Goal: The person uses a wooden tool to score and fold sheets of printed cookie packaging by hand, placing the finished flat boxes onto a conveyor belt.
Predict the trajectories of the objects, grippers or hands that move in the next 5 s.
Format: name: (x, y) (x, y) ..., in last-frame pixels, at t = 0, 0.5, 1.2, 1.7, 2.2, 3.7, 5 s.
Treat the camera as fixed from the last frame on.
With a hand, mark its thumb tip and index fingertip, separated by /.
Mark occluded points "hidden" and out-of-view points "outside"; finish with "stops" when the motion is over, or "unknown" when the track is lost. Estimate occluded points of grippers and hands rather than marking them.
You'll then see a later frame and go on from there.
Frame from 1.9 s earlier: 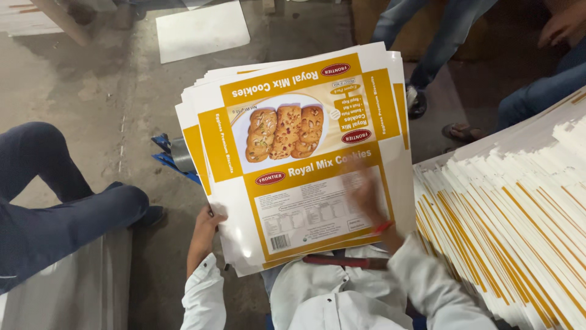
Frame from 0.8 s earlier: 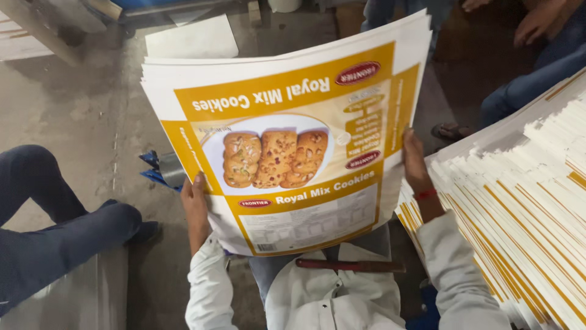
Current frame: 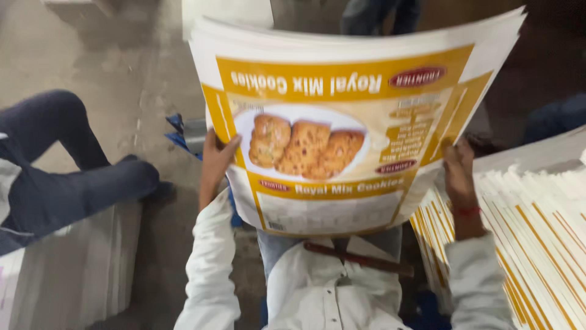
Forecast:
stack of printed cookie box sheets: (337, 147) (334, 173) (343, 180) (356, 180) (348, 156) (319, 139) (223, 142)
left hand: (218, 153)/(219, 150) (196, 170)/(208, 168) (160, 72)/(180, 78) (223, 147)/(228, 128) (220, 132)/(219, 121) (242, 161)/(237, 155) (125, 302)/(86, 282)
right hand: (456, 156)/(444, 148) (458, 181)/(454, 165) (573, 83)/(538, 85) (531, 157)/(504, 117) (478, 142)/(482, 128) (392, 188)/(395, 179) (316, 202)/(323, 184)

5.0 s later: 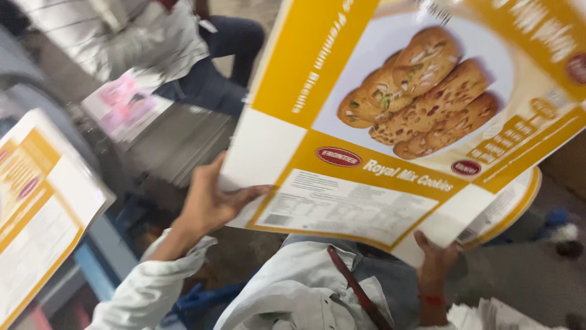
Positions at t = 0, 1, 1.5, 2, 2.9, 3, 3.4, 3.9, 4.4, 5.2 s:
stack of printed cookie box sheets: (403, 128) outside outside (22, 202) hidden hidden hidden hidden hidden hidden
red knife with wooden handle: (357, 290) hidden hidden (328, 275) (507, 206) (508, 205) (487, 206) (422, 232) (456, 257) (459, 228)
roll of laminated cookie box sheets: (504, 209) (504, 209) (504, 209) (504, 209) (428, 151) (428, 152) (430, 139) (434, 138) (429, 143) (421, 139)
left hand: (266, 190)/(252, 158) outside outside (86, 136)/(70, 123) (418, 122)/(415, 109) (418, 125)/(418, 107) (414, 146)/(424, 111) (415, 110)/(415, 95) (392, 143)/(397, 119) (432, 105)/(428, 100)
right hand: (415, 234)/(433, 224) (40, 180)/(48, 163) (92, 175)/(116, 162) (325, 280)/(338, 275) (508, 207)/(506, 206) (515, 202)/(510, 201) (487, 200)/(483, 200) (430, 226)/(431, 226) (453, 255)/(452, 257) (461, 227)/(454, 222)

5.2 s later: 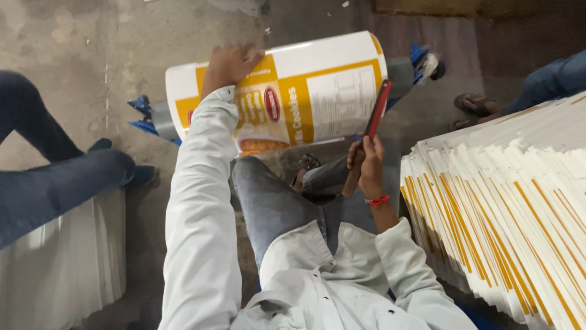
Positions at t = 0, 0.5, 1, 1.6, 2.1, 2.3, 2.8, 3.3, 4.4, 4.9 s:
red knife with wooden handle: (367, 138) (378, 97) (309, 154) (382, 113) (389, 102) (343, 131) (369, 119) (381, 108) (403, 69) (409, 109)
roll of laminated cookie box sheets: (277, 94) (278, 89) (288, 87) (281, 99) (279, 97) (283, 94) (283, 96) (293, 110) (282, 97) (288, 101)
stack of printed cookie box sheets: hidden hidden hidden hidden hidden hidden (254, 48) (267, 64) (250, 49) (249, 60)
left hand: (258, 51)/(252, 45) (278, 54)/(260, 45) (290, 116)/(277, 71) (267, 72)/(257, 57) (267, 80)/(256, 56) (281, 100)/(266, 69) (236, 55)/(233, 48) (254, 95)/(242, 68) (232, 61)/(229, 51) (242, 89)/(231, 62)
right hand: (368, 136)/(361, 135) (378, 94)/(372, 95) (305, 134)/(300, 140) (383, 108)/(375, 112) (390, 94)/(382, 96) (344, 109)/(339, 117) (367, 113)/(361, 119) (383, 101)/(375, 104) (376, 79)/(392, 76) (392, 101)/(395, 101)

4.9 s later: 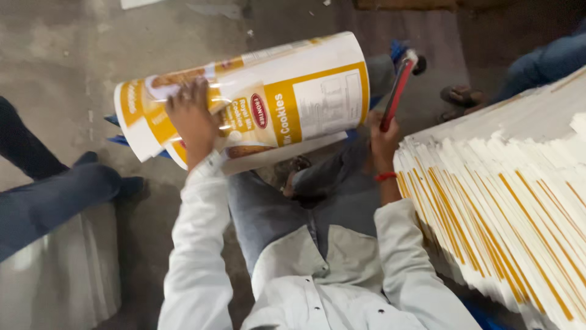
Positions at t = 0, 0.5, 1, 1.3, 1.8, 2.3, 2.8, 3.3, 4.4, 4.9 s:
red knife with wooden handle: (389, 119) (312, 163) (362, 115) (347, 125) (346, 119) (333, 153) (334, 135) (370, 110) (350, 128) (319, 135)
roll of laminated cookie box sheets: (270, 110) (271, 136) (258, 115) (270, 121) (262, 110) (275, 146) (264, 114) (270, 127) (275, 126) (267, 115)
stack of printed cookie box sheets: (224, 73) (253, 95) (225, 70) (237, 88) (235, 50) (255, 98) (239, 62) (239, 91) (242, 90) (237, 57)
left hand: (219, 103)/(205, 76) (251, 136)/(234, 103) (200, 79)/(200, 70) (219, 120)/(208, 88) (201, 71)/(202, 54) (237, 136)/(229, 108) (206, 89)/(204, 71) (223, 115)/(210, 89) (225, 124)/(209, 93) (201, 89)/(191, 72)
right hand: (373, 111)/(376, 111) (317, 131)/(309, 145) (364, 107)/(355, 117) (351, 104)/(342, 113) (344, 108)/(339, 121) (349, 116)/(342, 119) (335, 134)/(330, 146) (375, 101)/(367, 111) (353, 116)/(347, 119) (316, 130)/(314, 141)

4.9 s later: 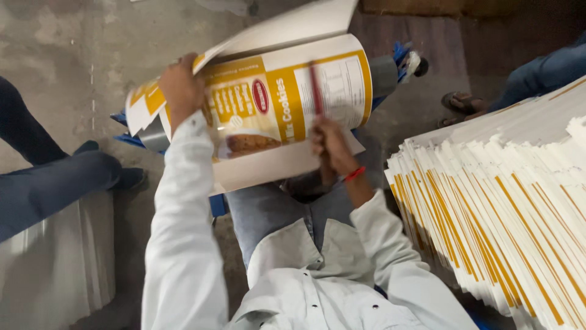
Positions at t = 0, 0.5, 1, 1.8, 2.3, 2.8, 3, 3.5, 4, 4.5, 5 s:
red knife with wooden handle: (320, 123) (370, 102) (307, 149) (296, 176) (371, 102) (305, 158) (358, 109) (302, 159) (356, 113) (309, 160) (316, 172)
roll of laminated cookie box sheets: (270, 103) (279, 126) (289, 122) (278, 117) (272, 114) (288, 125) (270, 105) (287, 137) (270, 110) (283, 149) (294, 150)
stack of printed cookie box sheets: (243, 44) (244, 83) (248, 83) (248, 92) (244, 77) (251, 81) (241, 58) (249, 92) (233, 66) (245, 100) (248, 96)
left hand: (206, 75)/(197, 57) (226, 117)/(213, 88) (215, 118)/(203, 94) (222, 138)/(215, 121) (222, 104)/(212, 81) (215, 115)/(211, 93) (210, 84)/(206, 75) (226, 130)/(225, 111) (204, 79)/(201, 74) (226, 138)/(221, 116) (215, 135)/(217, 110)
right hand: (318, 118)/(316, 129) (368, 93)/(361, 103) (306, 143)/(307, 154) (283, 158)/(284, 171) (372, 98)/(364, 107) (301, 144)/(301, 154) (357, 100)/(351, 110) (306, 130)/(302, 141) (354, 100)/(349, 111) (305, 134)/(304, 144) (317, 176)/(322, 191)

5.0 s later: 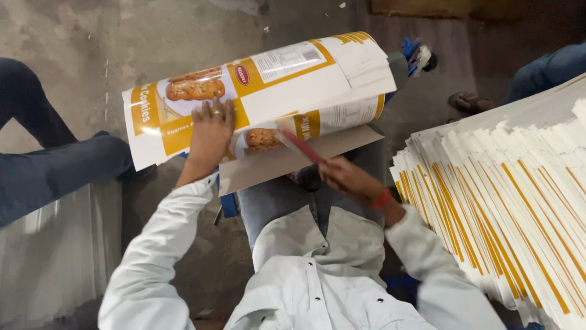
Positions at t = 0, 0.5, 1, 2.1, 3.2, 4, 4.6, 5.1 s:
red knife with wooden handle: (320, 163) (352, 246) stops
stack of printed cookie box sheets: (256, 90) (264, 105) (269, 140) (297, 143) (260, 144) (254, 152) (249, 150) (251, 154)
left hand: (224, 126)/(227, 102) (233, 143)/(236, 121) (262, 209)/(263, 188) (160, 182)/(186, 162) (179, 204)/(174, 192) (151, 177)/(161, 179) (148, 182)/(155, 178) (163, 182)/(163, 178)
right hand: (321, 167)/(326, 182) (406, 138)/(394, 147) (386, 128)/(383, 124) (401, 132)/(396, 133) (370, 100)/(392, 81) (374, 126)/(399, 111) (370, 132)/(375, 131) (353, 137)/(350, 136)

